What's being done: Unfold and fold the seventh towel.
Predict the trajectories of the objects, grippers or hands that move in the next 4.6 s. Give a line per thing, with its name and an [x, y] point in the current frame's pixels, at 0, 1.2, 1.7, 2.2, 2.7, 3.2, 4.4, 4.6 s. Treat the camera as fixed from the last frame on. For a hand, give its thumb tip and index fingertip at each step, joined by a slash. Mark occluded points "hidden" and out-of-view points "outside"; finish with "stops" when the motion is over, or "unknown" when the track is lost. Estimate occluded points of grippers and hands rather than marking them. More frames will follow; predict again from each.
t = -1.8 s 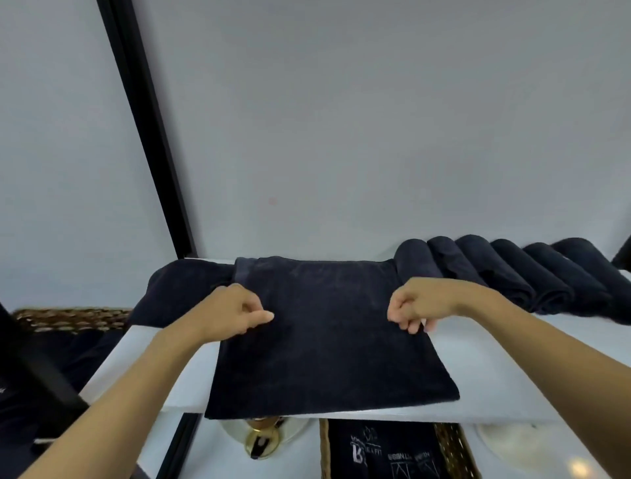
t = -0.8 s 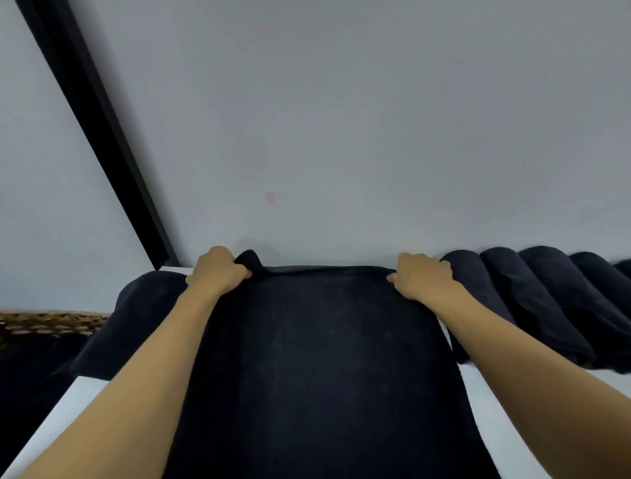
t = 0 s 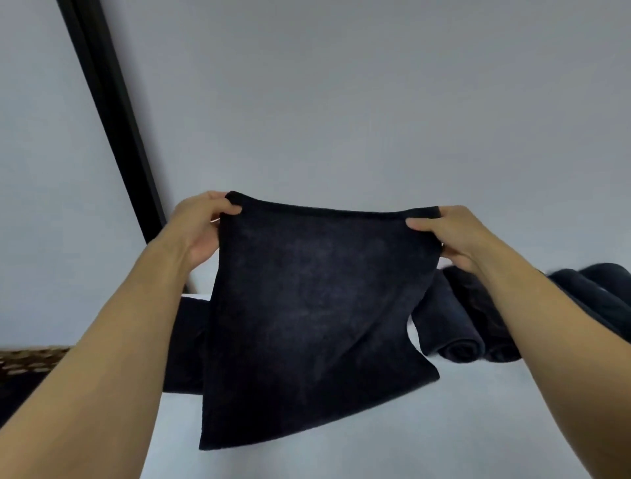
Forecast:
dark navy towel: [315, 311] [297, 366] [295, 361] [298, 327] [326, 242] [353, 252] [335, 175] [343, 238]
left hand: [239, 212]/[240, 200] [175, 332]/[176, 339] [178, 317]/[186, 323] [156, 251]/[175, 245] [191, 131]/[208, 112] [205, 127]/[215, 118] [196, 86]/[196, 77] [201, 190]/[204, 187]
right hand: [406, 222]/[404, 219] [323, 299]/[325, 298] [310, 288]/[311, 285] [337, 222]/[337, 219] [457, 156]/[471, 153] [474, 165]/[491, 158] [461, 106]/[452, 102] [479, 208]/[469, 208]

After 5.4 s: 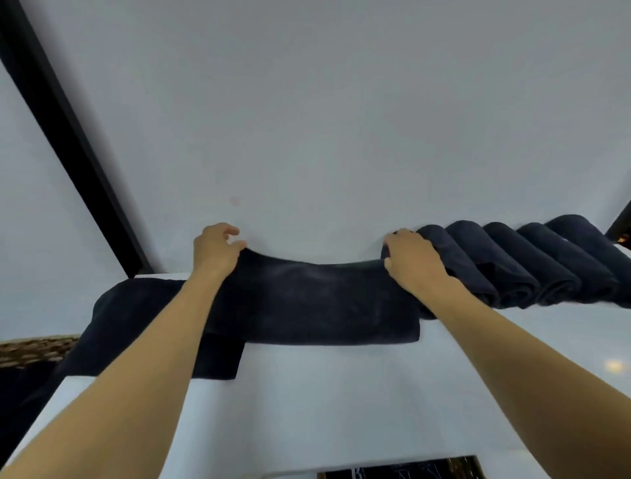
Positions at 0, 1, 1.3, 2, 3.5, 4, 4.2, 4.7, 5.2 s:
dark navy towel: [315, 301] [318, 368] [320, 351] [326, 359] [335, 349] [334, 337] [332, 342] [331, 361] [334, 353]
left hand: [243, 239]/[240, 233] [278, 295]/[278, 271] [298, 284]/[298, 269] [342, 377]/[339, 381] [430, 444]/[413, 433] [381, 419]/[364, 394] [389, 428]/[367, 387] [309, 470]/[320, 427] [296, 389]/[310, 377]
right hand: [393, 251]/[389, 246] [321, 368]/[321, 328] [372, 355]/[371, 353] [391, 407]/[397, 393] [362, 282]/[362, 283] [338, 244]/[337, 231] [342, 254]/[341, 243] [340, 365]/[331, 349] [375, 398]/[364, 387]

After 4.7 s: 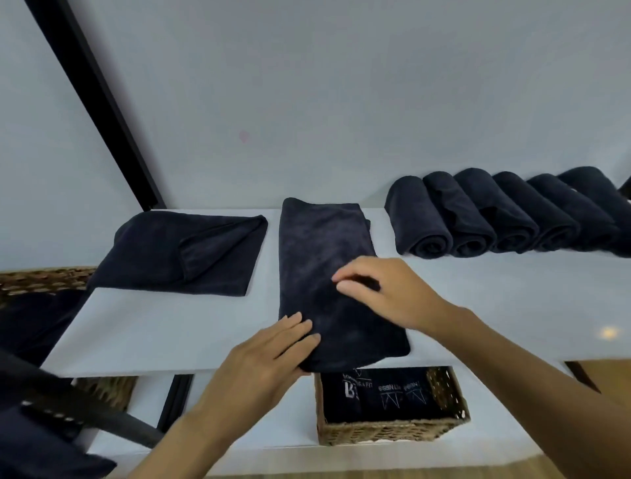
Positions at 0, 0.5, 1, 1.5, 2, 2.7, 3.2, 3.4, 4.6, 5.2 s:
dark navy towel: [330, 281] [334, 275] [327, 268] [328, 265] [324, 259] [317, 261] [318, 250] [308, 250] [306, 213] [379, 214]
left hand: [306, 366]/[317, 334] [297, 302]/[311, 292] [295, 285]/[305, 285] [321, 301]/[317, 289] [317, 260]/[308, 252] [310, 254]/[292, 274] [314, 272]/[304, 247] [308, 247]/[302, 249] [301, 217]/[290, 231] [375, 201]/[364, 193]
right hand: [339, 285]/[331, 273] [368, 314]/[359, 305] [349, 328]/[340, 303] [350, 285]/[338, 282] [357, 276]/[334, 259] [337, 255]/[331, 249] [331, 249]/[319, 237] [326, 270]/[316, 236] [313, 218]/[322, 212] [374, 201]/[390, 196]

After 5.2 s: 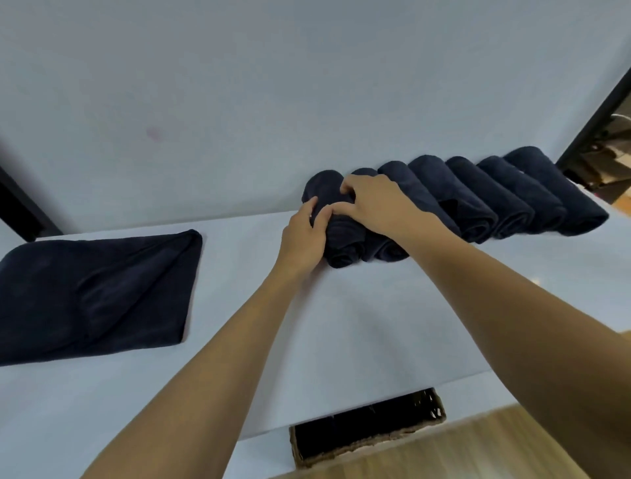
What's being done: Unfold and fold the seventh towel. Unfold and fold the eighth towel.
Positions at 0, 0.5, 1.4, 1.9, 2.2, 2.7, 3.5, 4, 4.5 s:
dark navy towel with white logo: [99, 296] [99, 296] [83, 316] [108, 317] [66, 347] [259, 211] outside hidden hidden
left hand: [328, 204]/[316, 193] [374, 256]/[328, 204] [115, 285]/[103, 281] [107, 218]/[108, 209] [76, 166]/[83, 111] outside unknown
right hand: [328, 203]/[345, 195] [345, 191]/[348, 176] [117, 289]/[113, 274] [108, 259]/[104, 220] [93, 140]/[65, 153] outside unknown

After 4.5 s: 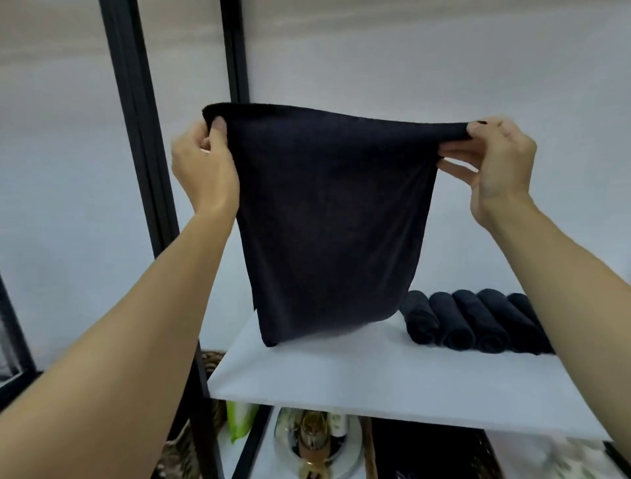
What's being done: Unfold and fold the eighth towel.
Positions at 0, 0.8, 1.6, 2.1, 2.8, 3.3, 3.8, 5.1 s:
dark navy towel with white logo: [330, 217] [329, 360] [327, 360] [320, 364] [331, 351] [339, 318] [336, 226] [331, 333]
left hand: [217, 121]/[212, 153] [267, 291]/[264, 292] [314, 379]/[307, 369] [321, 431]/[315, 386] [276, 370]/[282, 357] [274, 271]/[275, 272] [271, 195]/[276, 193] [324, 313]/[315, 306]
right hand: [468, 132]/[469, 135] [371, 284]/[372, 278] [364, 358]/[357, 355] [404, 446]/[380, 405] [395, 328]/[379, 332] [401, 268]/[398, 270] [403, 190]/[400, 191] [343, 319]/[342, 310]

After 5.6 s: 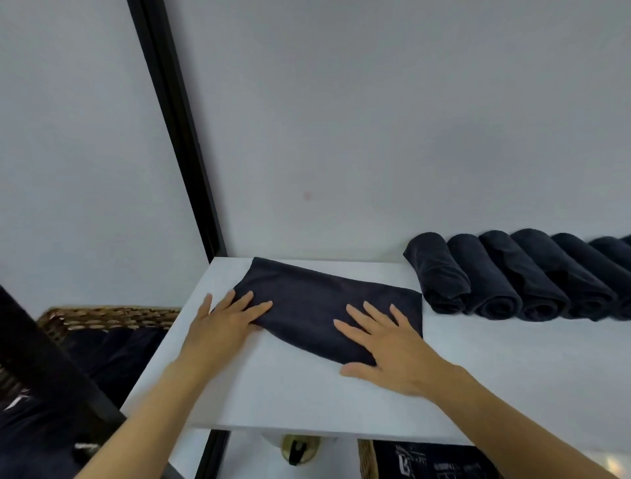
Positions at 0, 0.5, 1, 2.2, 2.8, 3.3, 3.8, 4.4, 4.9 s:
dark navy towel with white logo: [320, 309] [311, 343] [302, 355] [296, 343] [309, 332] [312, 323] [314, 315] [319, 323] [304, 307]
left hand: [246, 314]/[266, 293] [266, 303]/[274, 286] [292, 379]/[288, 341] [276, 420]/[264, 391] [283, 344]/[279, 349] [291, 334]/[288, 342] [296, 352]/[292, 314] [302, 347]/[301, 302] [305, 300]/[299, 294]
right hand: [345, 361]/[336, 318] [345, 358]/[348, 335] [367, 475]/[341, 412] [323, 379]/[312, 372] [321, 374]/[315, 349] [320, 366]/[320, 335] [325, 316]/[323, 306] [321, 321]/[319, 311] [320, 319]/[321, 294]

